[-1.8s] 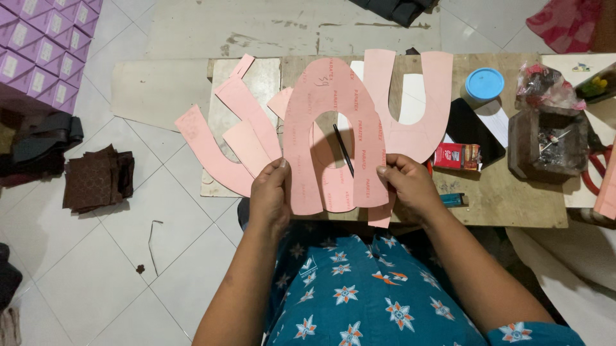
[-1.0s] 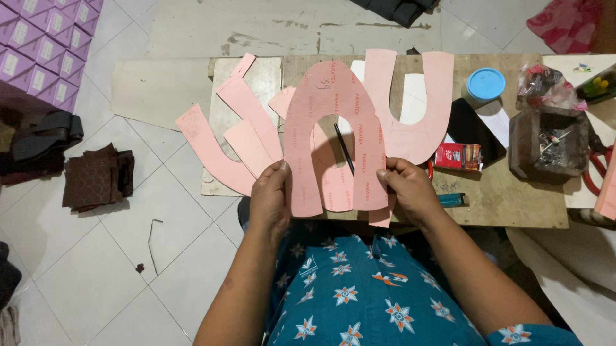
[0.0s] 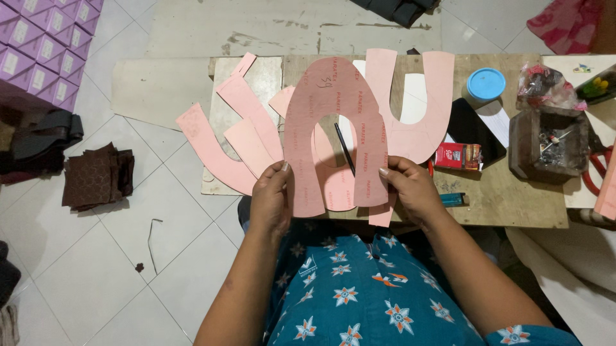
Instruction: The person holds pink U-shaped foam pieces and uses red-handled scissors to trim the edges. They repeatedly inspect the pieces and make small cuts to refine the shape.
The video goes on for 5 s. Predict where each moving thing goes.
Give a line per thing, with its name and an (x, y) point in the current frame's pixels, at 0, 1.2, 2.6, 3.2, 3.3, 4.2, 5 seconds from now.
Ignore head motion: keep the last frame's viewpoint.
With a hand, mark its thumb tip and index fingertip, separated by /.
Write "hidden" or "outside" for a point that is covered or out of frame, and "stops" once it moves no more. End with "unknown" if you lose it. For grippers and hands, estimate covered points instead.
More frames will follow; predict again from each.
pink U-shaped piece marked 39: (332, 92) (250, 119) (265, 116) (307, 86) (314, 86) (369, 81) (281, 118)
red-handled scissors: (430, 167) (388, 168) (393, 175) (396, 174) (383, 156) (385, 152) (350, 188)
left hand: (285, 166)/(291, 163) (262, 158)/(263, 148) (277, 158)/(281, 151) (309, 136)/(311, 119) (317, 141)/(313, 116) (350, 152)/(352, 126) (304, 179)/(299, 153)
right hand: (384, 170)/(377, 162) (397, 177)/(402, 168) (404, 199)/(398, 192) (395, 205)/(388, 194) (400, 197)/(388, 192) (391, 189)/(376, 178) (364, 211)/(356, 184)

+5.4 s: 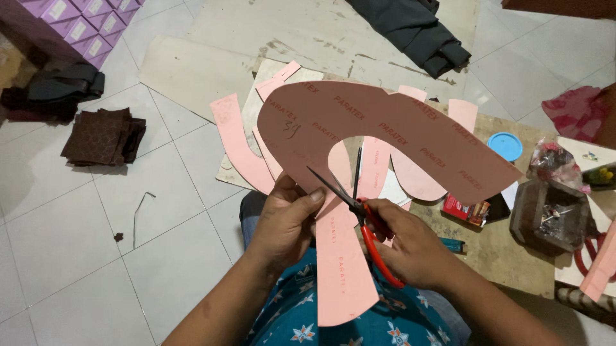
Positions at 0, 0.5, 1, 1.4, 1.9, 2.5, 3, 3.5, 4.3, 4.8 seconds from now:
pink U-shaped piece marked 39: (308, 130) (328, 121) (329, 121) (333, 121) (327, 120) (325, 121) (331, 124) (339, 122) (325, 141) (325, 142)
red-handled scissors: (358, 210) (351, 187) (354, 184) (356, 185) (354, 182) (355, 181) stops
left hand: (319, 191)/(318, 167) (326, 192)/(329, 171) (328, 190)/(329, 170) (329, 189)/(332, 171) (330, 190)/(332, 172) (332, 192)/(331, 172) (338, 196)/(338, 173) (330, 186)/(334, 167) (334, 197)/(333, 179) (333, 195)/(335, 180)
right hand: (366, 240)/(364, 211) (368, 236)/(357, 218) (370, 236)/(359, 220) (367, 233)/(358, 215) (371, 236)/(361, 218) (374, 230)/(362, 218) (372, 232)/(362, 215) (384, 232)/(371, 213) (382, 228)/(371, 211) (381, 227)/(372, 211)

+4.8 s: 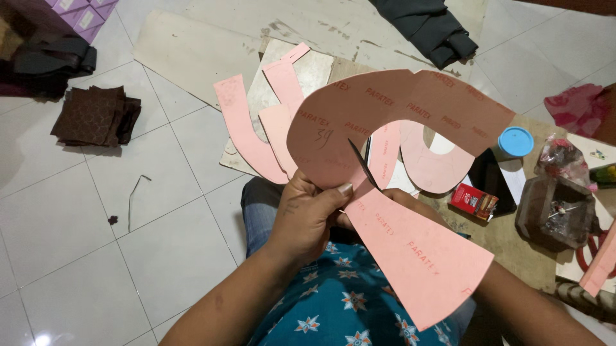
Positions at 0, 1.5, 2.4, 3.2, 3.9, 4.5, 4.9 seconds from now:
pink U-shaped piece marked 39: (337, 130) (337, 134) (338, 135) (333, 138) (339, 144) stops
left hand: (344, 185)/(346, 169) (350, 191)/(351, 179) (346, 183)/(345, 167) (347, 188)/(350, 171) (354, 192)/(357, 181) (355, 193)/(358, 184) (353, 194)/(357, 179)

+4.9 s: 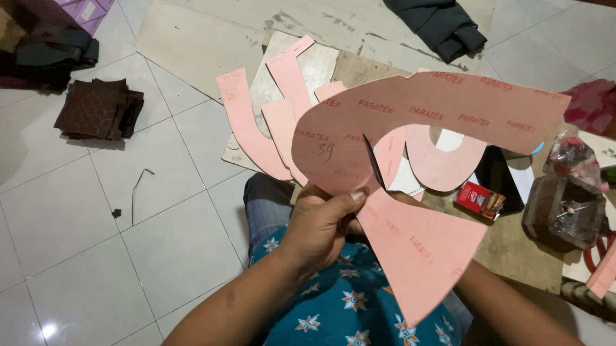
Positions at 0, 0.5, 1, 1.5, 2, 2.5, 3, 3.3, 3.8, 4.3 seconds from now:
pink U-shaped piece marked 39: (340, 141) (280, 144) (303, 164) (325, 160) (320, 158) (325, 161) (338, 189) (362, 205) (344, 181) (350, 198)
red-handled scissors: (376, 169) (452, 168) (505, 79) (440, 101) (442, 106) (415, 128) (381, 146) (370, 115) (385, 172) (341, 157)
left hand: (357, 191)/(361, 176) (312, 160)/(309, 149) (298, 173)/(311, 158) (335, 178)/(339, 162) (305, 158)/(309, 152) (308, 162)/(310, 152) (331, 162)/(337, 142) (348, 183)/(355, 154) (310, 153)/(305, 130) (321, 158)/(318, 135)
right hand: (389, 206)/(380, 197) (432, 192)/(407, 174) (457, 97)/(468, 82) (406, 126)/(409, 106) (408, 129)/(416, 112) (386, 154)/(391, 138) (360, 177)/(361, 162) (360, 180)/(368, 163) (379, 194)/(372, 183) (373, 218)/(365, 189)

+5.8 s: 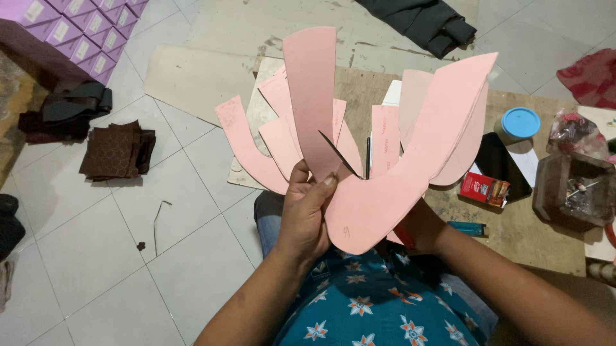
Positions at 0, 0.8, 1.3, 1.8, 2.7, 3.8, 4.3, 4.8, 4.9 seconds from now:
pink U-shaped piece marked 39: (360, 211) (353, 190) (373, 168) (343, 165) (366, 200) (351, 162) (351, 165) stops
red-handled scissors: (350, 169) (446, 122) (525, 112) (544, 132) (514, 133) (470, 143) (484, 156) (475, 148) (466, 147)
left hand: (331, 177)/(323, 154) (314, 169)/(315, 157) (305, 148)/(327, 142) (327, 156)/(333, 142) (338, 178)/(338, 160) (333, 145)/(336, 134) stops
right hand: (395, 247)/(366, 203) (402, 157)/(416, 131) (430, 140)/(449, 111) (437, 134)/(453, 119) (428, 147)/(429, 134) (389, 147)/(404, 141) (393, 158)/(406, 145) (408, 150)/(413, 146) (408, 149)/(413, 145)

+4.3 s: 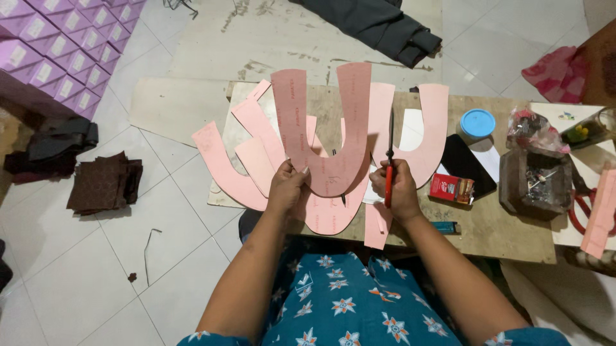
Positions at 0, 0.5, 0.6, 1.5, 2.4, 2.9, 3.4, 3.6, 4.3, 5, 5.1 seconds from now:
pink U-shaped piece marked 39: (328, 176) (329, 177) (331, 177) (281, 194) (268, 198) (308, 191) (281, 183) (278, 187) (255, 196) (260, 199) (267, 201)
red-handled scissors: (390, 160) (391, 153) (385, 153) (373, 152) (381, 153) (376, 152) stops
pink U-shaped piece with red print: (327, 215) (327, 215) (327, 215) (327, 215) (327, 215) (327, 215) (307, 202) (308, 205) (350, 177) stops
black pen: (343, 197) (343, 197) (343, 197) (343, 197) (343, 197) (342, 162) (358, 158) (352, 155) hidden hidden hidden
left hand: (310, 161)/(308, 151) (310, 162)/(309, 151) (310, 161)/(310, 150) (253, 174)/(259, 169) (247, 188)/(241, 178) (291, 179)/(285, 167) (260, 181)/(251, 169) (253, 184)/(248, 174) (217, 184)/(223, 175) (226, 185)/(231, 175) (231, 184)/(237, 177)
right hand: (365, 166)/(376, 153) (378, 157)/(383, 153) (378, 157)/(383, 153) (382, 173)/(405, 165) (393, 179)/(414, 167) (344, 189)/(368, 159) (362, 180)/(370, 164) (350, 178)/(353, 170) (384, 160)/(380, 158) stops

